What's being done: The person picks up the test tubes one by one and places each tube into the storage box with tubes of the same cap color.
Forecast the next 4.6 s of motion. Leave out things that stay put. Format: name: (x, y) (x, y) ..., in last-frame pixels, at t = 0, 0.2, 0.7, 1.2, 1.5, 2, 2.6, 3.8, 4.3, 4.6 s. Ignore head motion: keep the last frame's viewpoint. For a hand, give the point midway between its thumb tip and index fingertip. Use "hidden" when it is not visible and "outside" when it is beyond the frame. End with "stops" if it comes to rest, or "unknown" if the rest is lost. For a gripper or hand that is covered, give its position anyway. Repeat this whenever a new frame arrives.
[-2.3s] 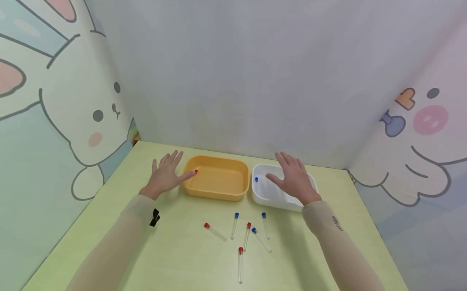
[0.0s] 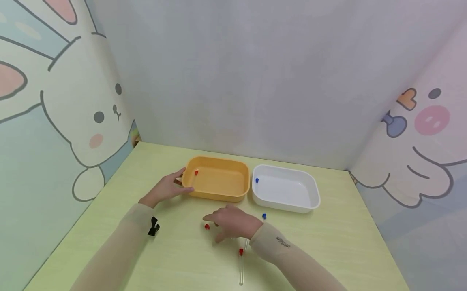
clear test tube with red cap: (214, 232) (214, 232) (214, 232) (212, 222) (215, 209) (222, 191) (220, 178) (208, 175) (207, 179) (208, 180)
right hand: (208, 235) (207, 237) (209, 237) (207, 224) (209, 210) (217, 189) (216, 173) (206, 171) (205, 176) (206, 178)

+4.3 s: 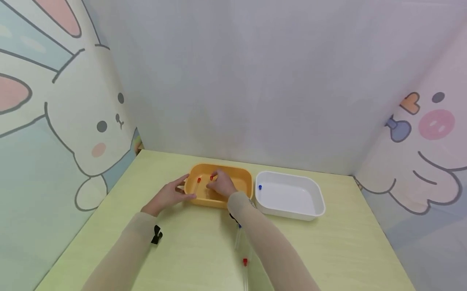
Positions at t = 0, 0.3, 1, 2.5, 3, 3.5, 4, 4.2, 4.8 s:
right hand: (207, 183) (208, 185) (209, 186) (216, 177) (232, 189) (246, 203) (249, 225) (249, 232) (254, 245)

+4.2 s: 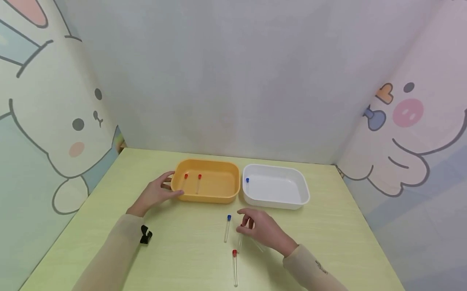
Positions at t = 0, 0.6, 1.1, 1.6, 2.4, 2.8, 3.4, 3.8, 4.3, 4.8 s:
clear test tube with red cap: (240, 239) (240, 239) (240, 239) (240, 236) (237, 214) (234, 198) (223, 180) (219, 175) (215, 178) (210, 183)
right hand: (237, 225) (242, 237) (239, 243) (239, 241) (237, 216) (234, 200) (223, 182) (218, 177) (213, 180) (208, 184)

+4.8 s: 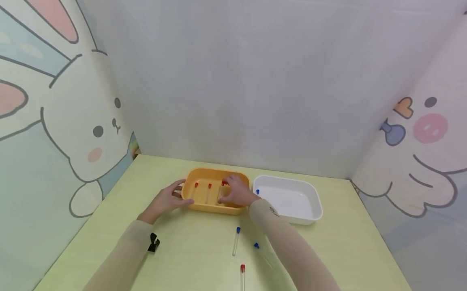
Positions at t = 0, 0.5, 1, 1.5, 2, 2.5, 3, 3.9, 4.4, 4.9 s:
right hand: (218, 193) (218, 198) (219, 197) (219, 198) (219, 197) (224, 191) (232, 190) (248, 215) (249, 236) (247, 262)

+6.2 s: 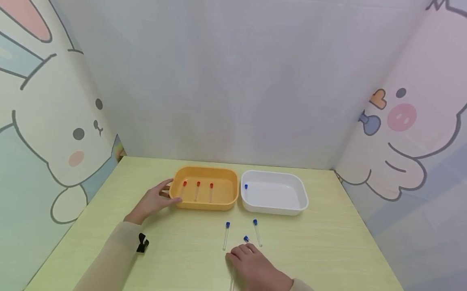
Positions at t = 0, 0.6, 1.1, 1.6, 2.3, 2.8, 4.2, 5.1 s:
clear test tube with red cap: (233, 276) (230, 274) (230, 244) (233, 215) (229, 193) (226, 189) (224, 195) (226, 195)
right hand: (227, 279) (225, 274) (227, 245) (231, 213) (227, 193) (225, 189) (221, 196) (220, 191)

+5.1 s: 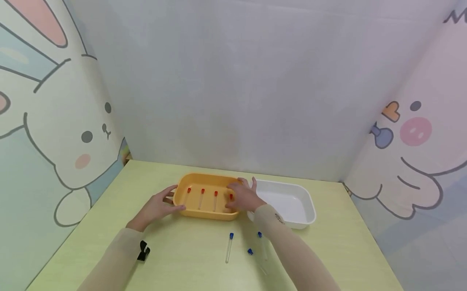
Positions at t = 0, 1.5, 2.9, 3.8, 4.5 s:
left hand: (179, 198) (207, 199) (232, 242) (232, 253) (238, 247)
right hand: (225, 199) (265, 196) (308, 199) (309, 203) (309, 203)

